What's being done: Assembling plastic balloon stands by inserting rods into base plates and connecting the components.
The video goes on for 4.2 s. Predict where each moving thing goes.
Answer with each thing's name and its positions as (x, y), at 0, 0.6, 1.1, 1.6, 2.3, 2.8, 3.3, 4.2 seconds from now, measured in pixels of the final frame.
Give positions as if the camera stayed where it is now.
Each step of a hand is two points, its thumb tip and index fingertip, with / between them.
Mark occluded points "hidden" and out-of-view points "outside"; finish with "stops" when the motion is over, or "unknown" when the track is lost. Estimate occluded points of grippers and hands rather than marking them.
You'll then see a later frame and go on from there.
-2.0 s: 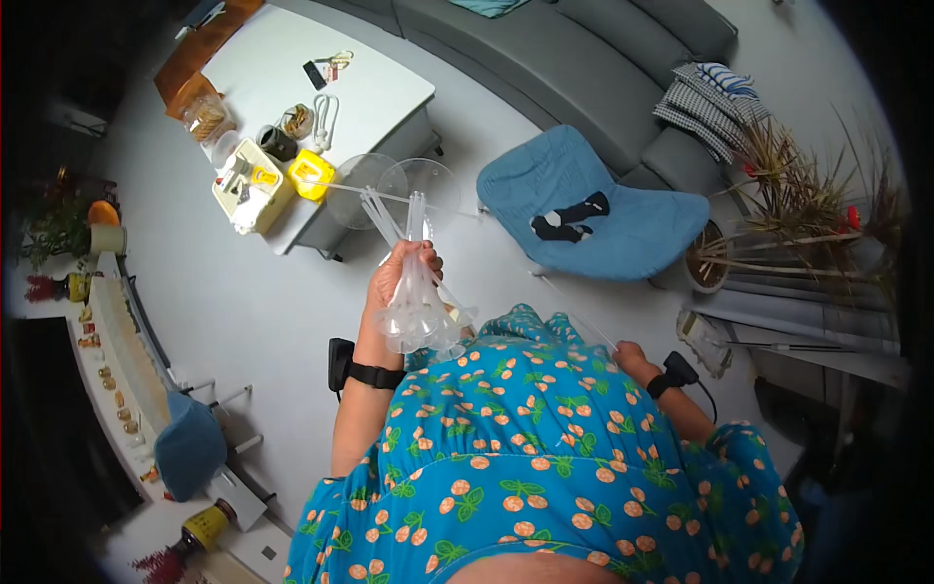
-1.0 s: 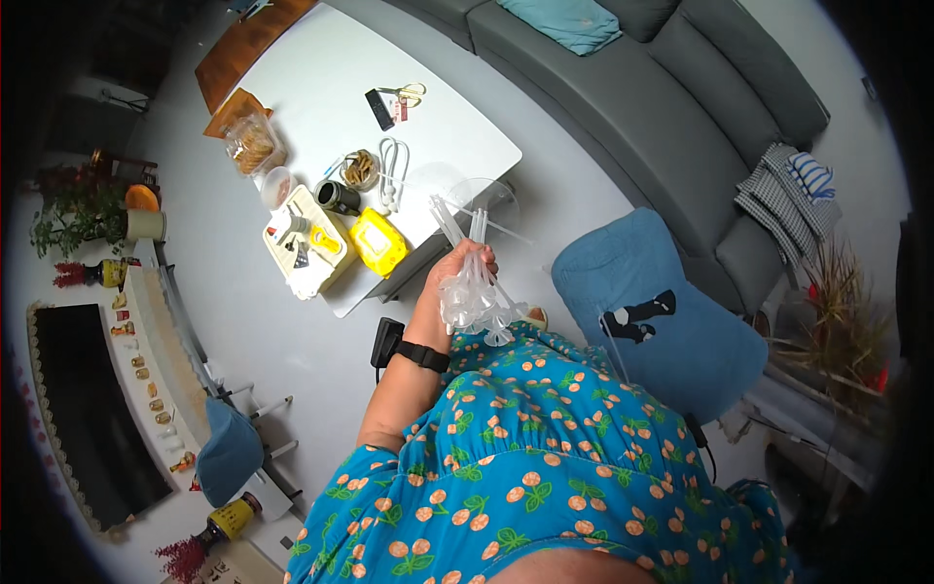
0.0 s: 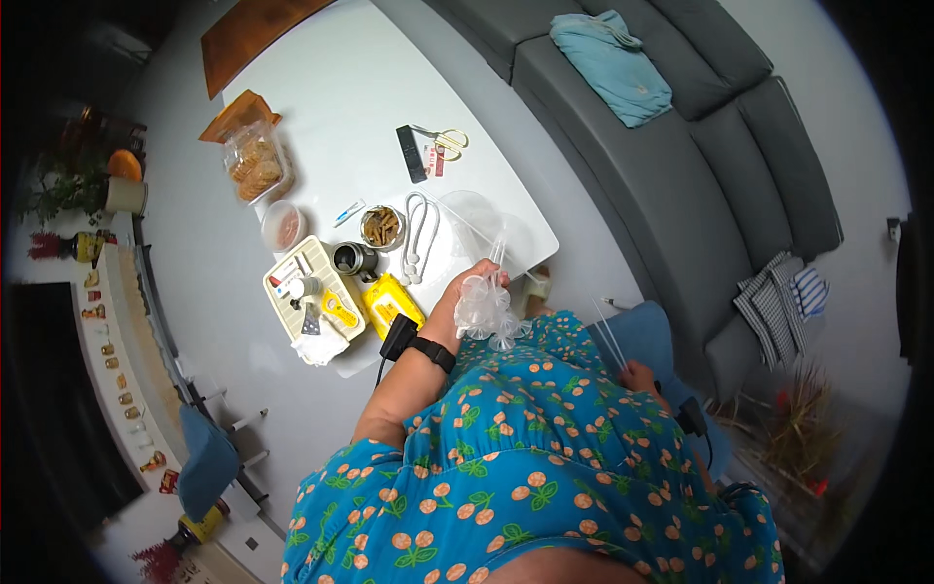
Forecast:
clear balloon stand with many rods: (492, 270) (518, 197) (486, 202) (477, 194) (474, 165) (493, 193) (490, 195) (500, 200)
clear balloon stand with fewer rods: (477, 255) (499, 197) (463, 197) (453, 190) (451, 178) (457, 187) (451, 181) (451, 181)
short clear rod with cup: (609, 343) (571, 203) (456, 169) (454, 184) (449, 172) stops
clear rod with cup: (614, 336) (560, 199) (447, 174) hidden hidden hidden hidden hidden
plain clear plastic rod: hidden hidden hidden hidden hidden (448, 217) (442, 230) (421, 229)
crumpled white cloth: hidden hidden (507, 303) (510, 285) (483, 271) (486, 285) (498, 301) (479, 319)
left hand: (494, 265)/(498, 278) (518, 191)/(527, 197) (486, 187)/(495, 196) (468, 178)/(475, 186) (426, 159)/(458, 166) (427, 206)/(450, 204) (430, 221)/(448, 223) (433, 242)/(432, 243)
right hand: (619, 369)/(621, 371) (620, 188)/(620, 190) (484, 146)/(477, 145) (471, 150)/(456, 143) (451, 163)/(441, 158) (471, 198)/(456, 173) (473, 186)/(474, 191) (516, 230)/(508, 222)

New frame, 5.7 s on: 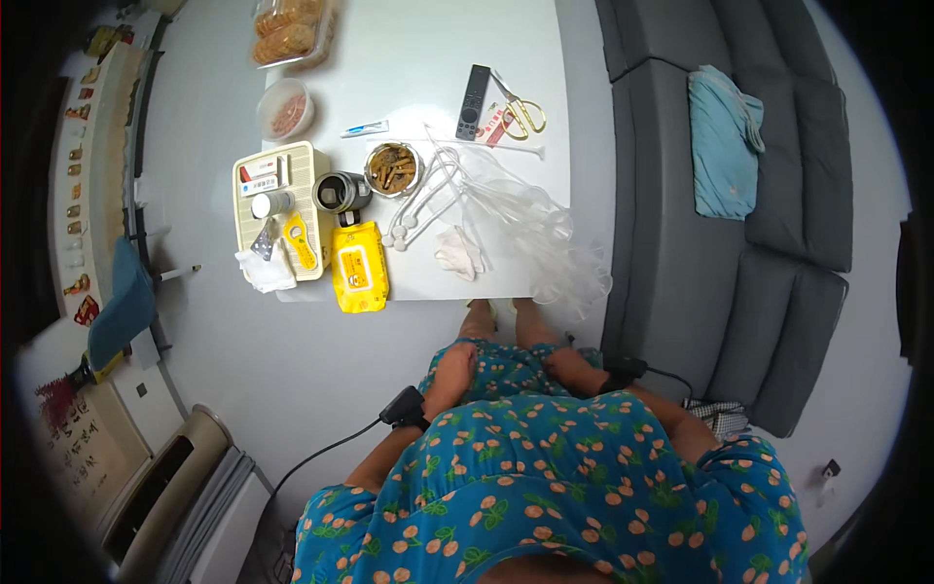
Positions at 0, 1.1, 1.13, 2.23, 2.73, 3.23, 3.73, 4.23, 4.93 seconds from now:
left hand: (476, 358)/(473, 356) (569, 343)/(568, 338) (573, 334)/(572, 329) (578, 239)/(579, 235) (576, 235)/(576, 232) (570, 239)/(570, 234) (563, 243)/(563, 241) (556, 275)/(557, 276) (538, 318)/(536, 322)
right hand: (547, 373)/(549, 369) (614, 314)/(613, 314) (624, 306)/(623, 306) (672, 296)/(672, 295) (666, 292)/(665, 293) (663, 301)/(663, 299) (659, 304)/(660, 304) (655, 322)/(655, 319) (640, 342)/(643, 340)

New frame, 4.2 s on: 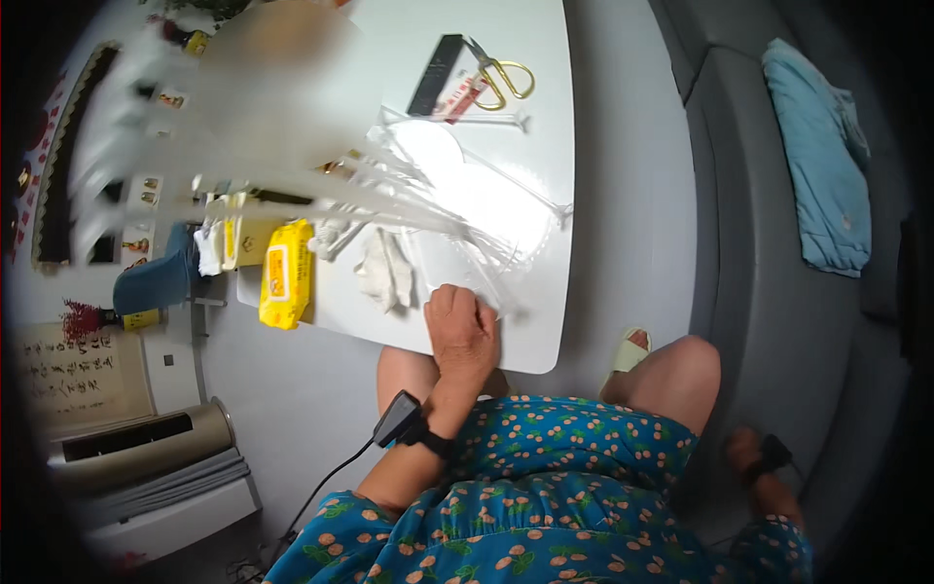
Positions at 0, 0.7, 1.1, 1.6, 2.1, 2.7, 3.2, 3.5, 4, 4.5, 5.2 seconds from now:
long clear rod with cup: (447, 213) (447, 213) (447, 213) (447, 213) (447, 213) (481, 210) (504, 218) (498, 211) (509, 216) (511, 123) outside
plain clear plastic rod: hidden hidden hidden hidden (300, 309) (268, 268) (275, 257) (302, 252) (345, 290) stops
crumpled white cloth: (384, 270) (384, 270) (384, 270) (384, 270) (378, 264) (339, 254) (328, 258) (329, 260) (345, 270) stops
left hand: (484, 305)/(479, 307) (421, 393)/(416, 401) (420, 401)/(416, 412) (408, 407)/(404, 416) (358, 378)/(344, 369) (322, 336)/(308, 319) (317, 330)/(302, 314) (334, 328)/(326, 319) (390, 353)/(386, 336) (388, 353)/(388, 340) (360, 392)/(361, 379)
right hand: (731, 447)/(733, 442) (698, 478)/(704, 475) (693, 495)/(698, 492) (669, 496)/(677, 496) (454, 419)/(479, 409) (447, 372)/(450, 358) (489, 377)/(495, 363) (492, 367)/(499, 354) (506, 370)/(508, 355) (497, 419)/(484, 408) outside

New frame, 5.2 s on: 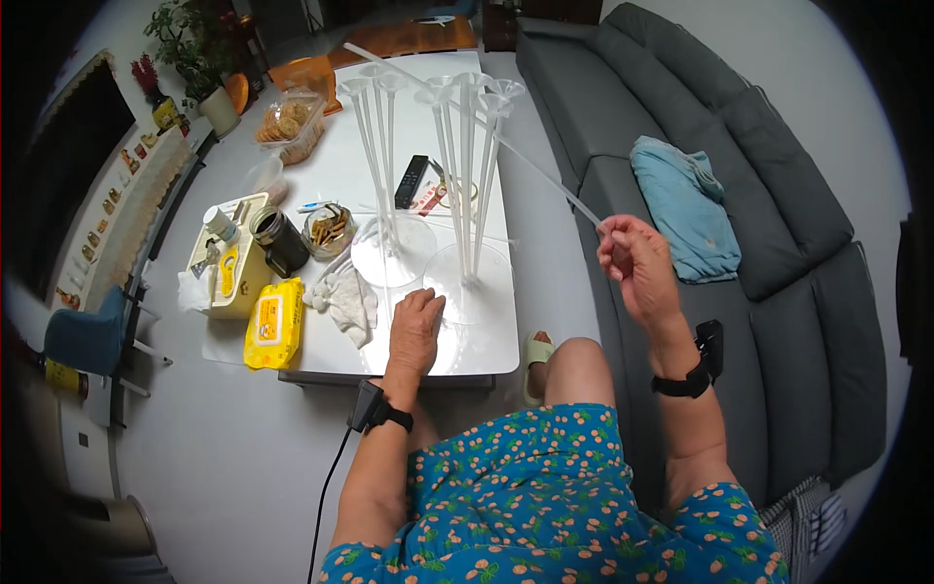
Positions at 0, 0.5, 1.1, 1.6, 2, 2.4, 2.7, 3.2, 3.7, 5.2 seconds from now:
clear balloon stand with many rods: (470, 190) (470, 190) (470, 190) (471, 265) (466, 269) (466, 269) (466, 269) (466, 269) (470, 287) (490, 298)
long clear rod with cup: (489, 128) (562, 277) (556, 346) (560, 354) (577, 334) (578, 341) (611, 361) (599, 319) (576, 265) (555, 267)
left hand: (436, 318)/(442, 302) (437, 322)/(441, 309) (449, 346)/(452, 327) (469, 363)/(472, 344) (474, 350)/(476, 334) (488, 351)/(487, 344) (505, 371)/(507, 364) (471, 353)/(469, 339) (471, 363)/(463, 338) (481, 374)/(469, 348)
right hand: (621, 233)/(608, 233) (644, 346)/(637, 345) (645, 371)/(640, 377) (653, 370)/(647, 379) (662, 369)/(658, 375) (668, 339)/(655, 345) (587, 376)/(582, 347) (522, 339)/(519, 340) (497, 327)/(497, 326) (485, 337)/(479, 329)

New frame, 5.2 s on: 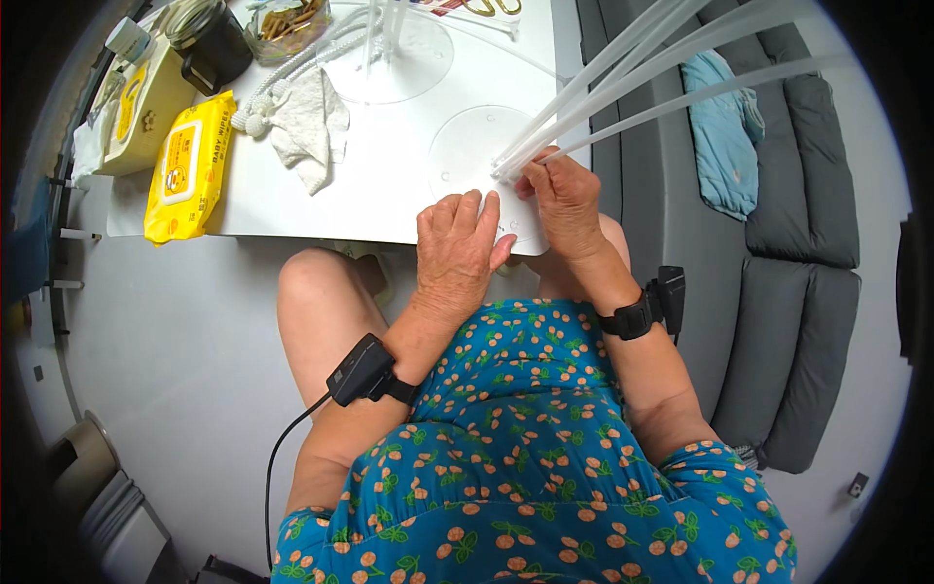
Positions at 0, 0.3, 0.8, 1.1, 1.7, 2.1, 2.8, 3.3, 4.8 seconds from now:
clear balloon stand with many rods: (562, 114) (574, 97) (587, 46) (603, 6) outside outside outside outside (509, 80)
long clear rod with cup: (671, 105) (667, 77) (622, 31) (637, 15) outside outside outside outside hidden
left hand: (504, 243)/(496, 195) (503, 240)/(498, 190) (518, 221)/(515, 173) (603, 166)/(575, 87) (791, 61)/outside outside outside outside (502, 324)/(514, 317)
right hand: (523, 184)/(518, 166) (525, 178)/(517, 160) (544, 160)/(555, 144) (595, 151)/(632, 95) (650, 114)/(715, 50) (612, 30)/(634, 8) (607, 28)/(614, 2) (541, 29)/(551, 19) (718, 390)/(712, 381)

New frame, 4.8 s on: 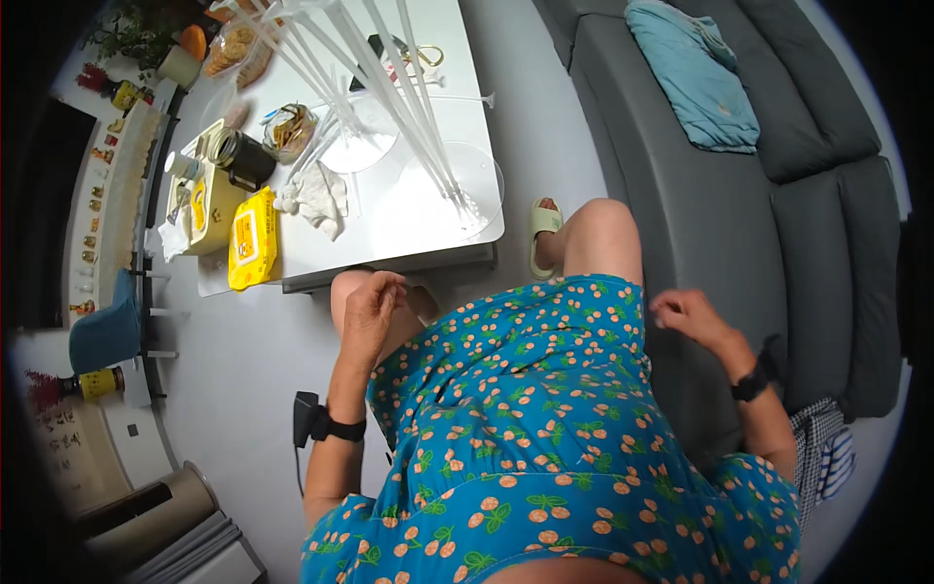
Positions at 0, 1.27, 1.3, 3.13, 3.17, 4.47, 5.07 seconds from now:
clear balloon stand with many rods: (420, 131) (420, 131) (420, 131) (420, 131) (420, 131) (372, 149) (394, 151)
crumpled white cloth: (318, 199) (326, 198) (327, 200) (466, 181) (457, 190) (465, 190) (439, 161)
left hand: (393, 284)/(402, 279) (297, 245)/(286, 237) (298, 247)/(288, 239) (391, 253)/(400, 228) (390, 253)/(398, 230) (388, 237)/(369, 211) (390, 234)/(380, 207)
right hand: (661, 321)/(657, 313) (449, 268)/(448, 263) (450, 271)/(448, 265) (469, 208)/(447, 186) (464, 210)/(442, 191) (441, 229)/(421, 210) (416, 198)/(398, 194)

